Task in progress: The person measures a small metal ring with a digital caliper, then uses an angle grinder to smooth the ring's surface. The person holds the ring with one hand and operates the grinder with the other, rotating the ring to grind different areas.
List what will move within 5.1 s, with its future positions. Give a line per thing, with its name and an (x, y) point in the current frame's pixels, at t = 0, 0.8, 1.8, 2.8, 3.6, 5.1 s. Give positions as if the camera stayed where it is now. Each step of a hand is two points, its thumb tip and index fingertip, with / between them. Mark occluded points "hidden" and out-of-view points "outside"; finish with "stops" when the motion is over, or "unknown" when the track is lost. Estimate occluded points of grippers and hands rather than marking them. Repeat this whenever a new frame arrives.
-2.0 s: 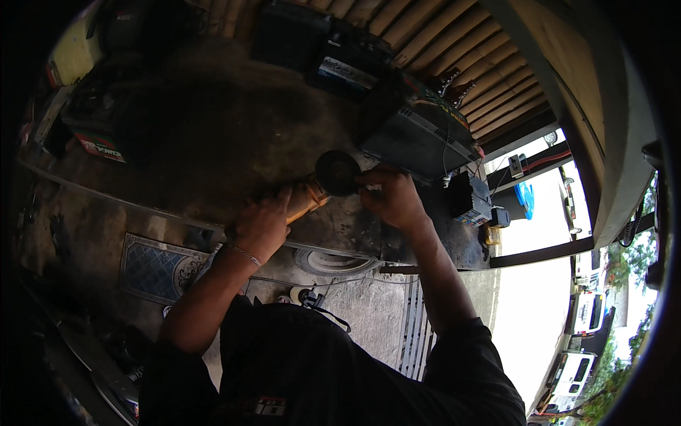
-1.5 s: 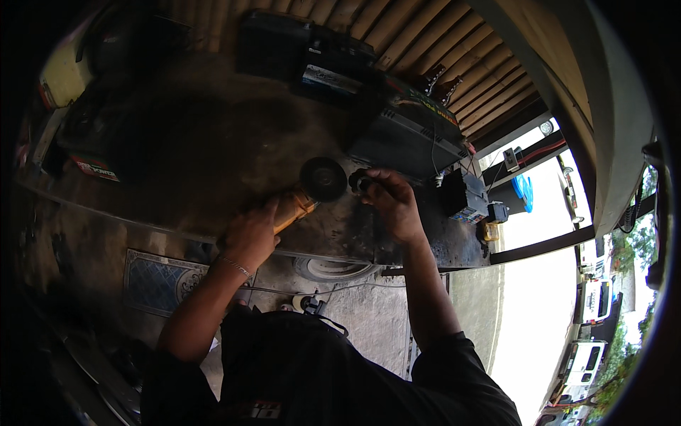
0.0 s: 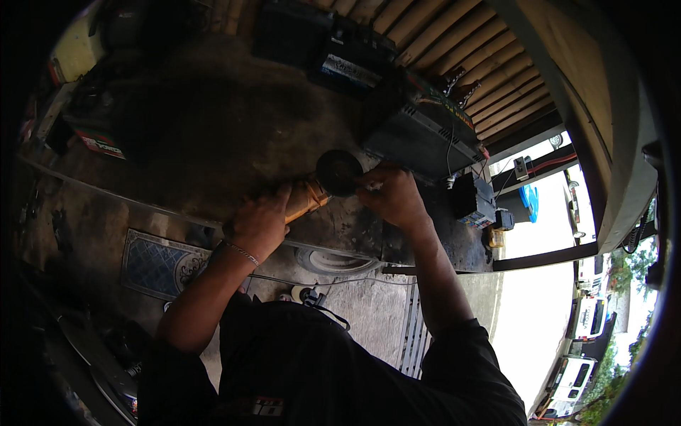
right hand: (362, 192)/(359, 178) (379, 191)/(378, 178) (363, 189)/(360, 176) (372, 186)/(370, 172) (363, 188)/(361, 175) (378, 190)/(375, 174)

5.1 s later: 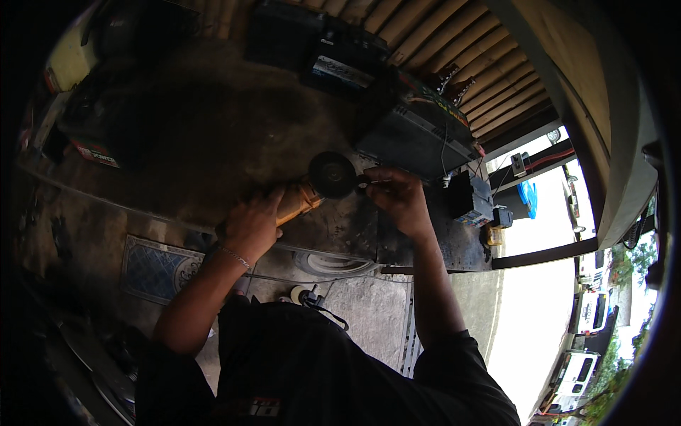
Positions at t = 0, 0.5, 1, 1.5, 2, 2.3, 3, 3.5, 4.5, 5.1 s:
right hand: (370, 192)/(367, 175) (357, 192)/(356, 178) (356, 194)/(357, 179) (358, 195)/(357, 180) (376, 191)/(373, 169) (386, 191)/(381, 174) (374, 192)/(375, 178) (353, 195)/(357, 183) (361, 196)/(361, 180) (358, 191)/(356, 177)

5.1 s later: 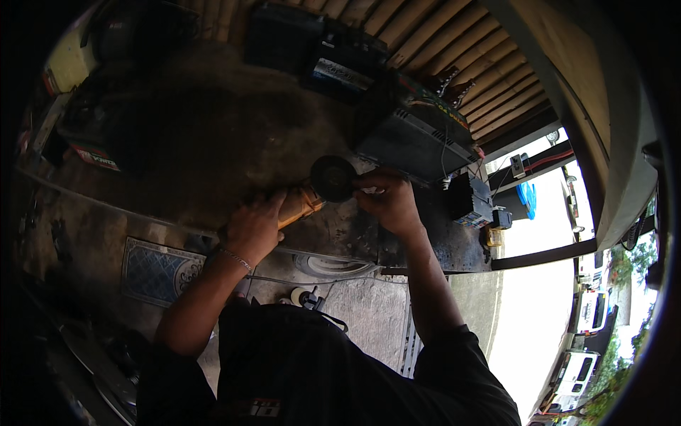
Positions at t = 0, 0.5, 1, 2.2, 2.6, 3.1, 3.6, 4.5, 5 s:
small dark metal ring: (358, 189) (361, 188) (357, 184) (358, 189) (363, 181) (374, 185) (366, 182) (363, 182) (357, 182)
right hand: (359, 194)/(357, 181) (364, 196)/(362, 180) (357, 194)/(356, 177) (361, 197)/(356, 181) (369, 187)/(365, 169) (383, 194)/(382, 178) (370, 194)/(372, 172) (368, 187)/(369, 177) (361, 187)/(360, 174)

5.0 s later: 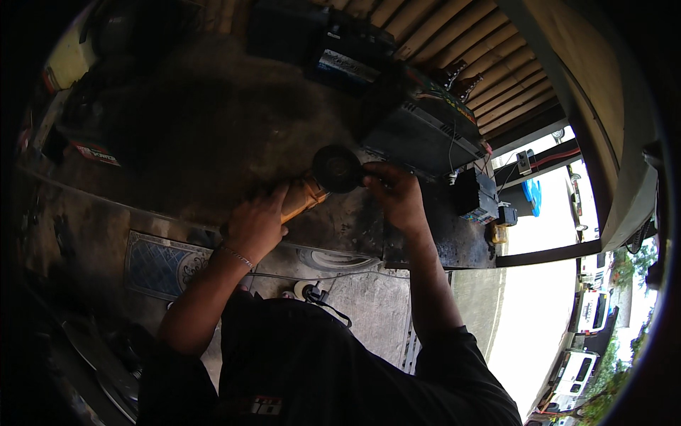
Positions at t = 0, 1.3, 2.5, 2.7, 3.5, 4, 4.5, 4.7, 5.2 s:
small dark metal ring: (363, 176) (363, 178) (365, 178) (363, 177) (374, 173) (386, 170) (385, 175) (383, 170) (358, 169)
right hand: (367, 181)/(366, 168) (368, 184)/(365, 172) (370, 183)/(368, 169) (368, 186)/(366, 173) (385, 176)/(381, 163) (408, 173)/(397, 160) (397, 188)/(399, 167) (390, 180)/(391, 163) (359, 178)/(362, 165)

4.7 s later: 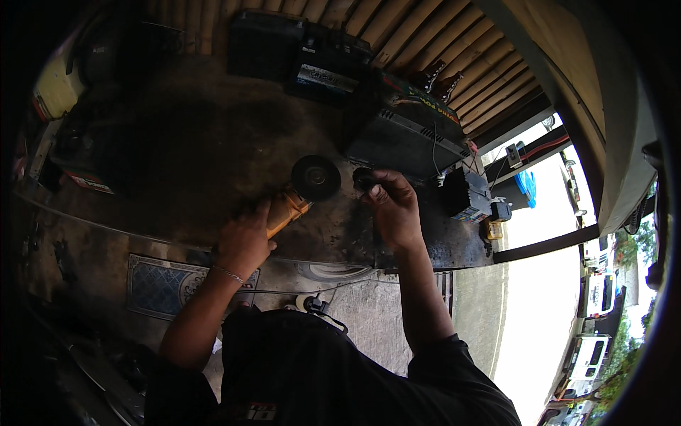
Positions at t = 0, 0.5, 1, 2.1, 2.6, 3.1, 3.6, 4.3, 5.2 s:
small dark metal ring: (364, 180) (341, 181) (343, 184) (357, 179) (348, 183) (340, 185) (343, 189) (357, 184) (361, 185)
right hand: (372, 189)/(372, 172) (342, 189)/(344, 176) (344, 192)/(343, 181) (368, 180)/(363, 174) (353, 189)/(353, 175) (339, 193)/(341, 178) (344, 196)/(344, 184) (368, 186)/(363, 175) (365, 192)/(365, 177)

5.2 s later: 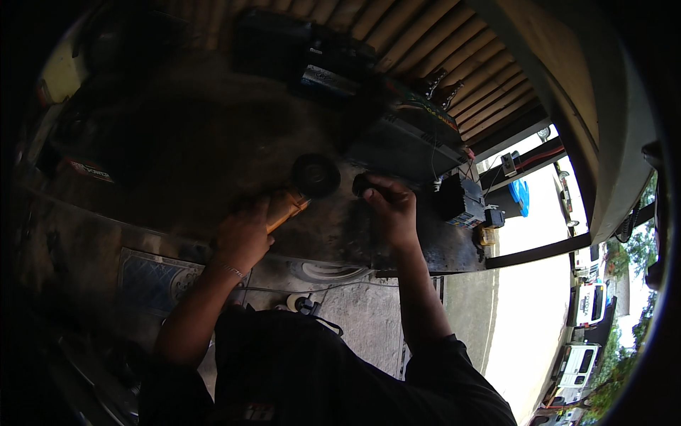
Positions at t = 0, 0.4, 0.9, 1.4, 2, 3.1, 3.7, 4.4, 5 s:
small dark metal ring: (362, 185) (340, 181) (340, 183) (341, 183) (339, 182) (356, 183) (347, 182) stops
right hand: (366, 192)/(366, 177) (338, 190)/(339, 175) (339, 190)/(338, 177) (341, 190)/(338, 179) (337, 189)/(338, 176) (368, 185)/(362, 173) (350, 190)/(351, 173) (337, 191)/(339, 175) (341, 193)/(340, 178)

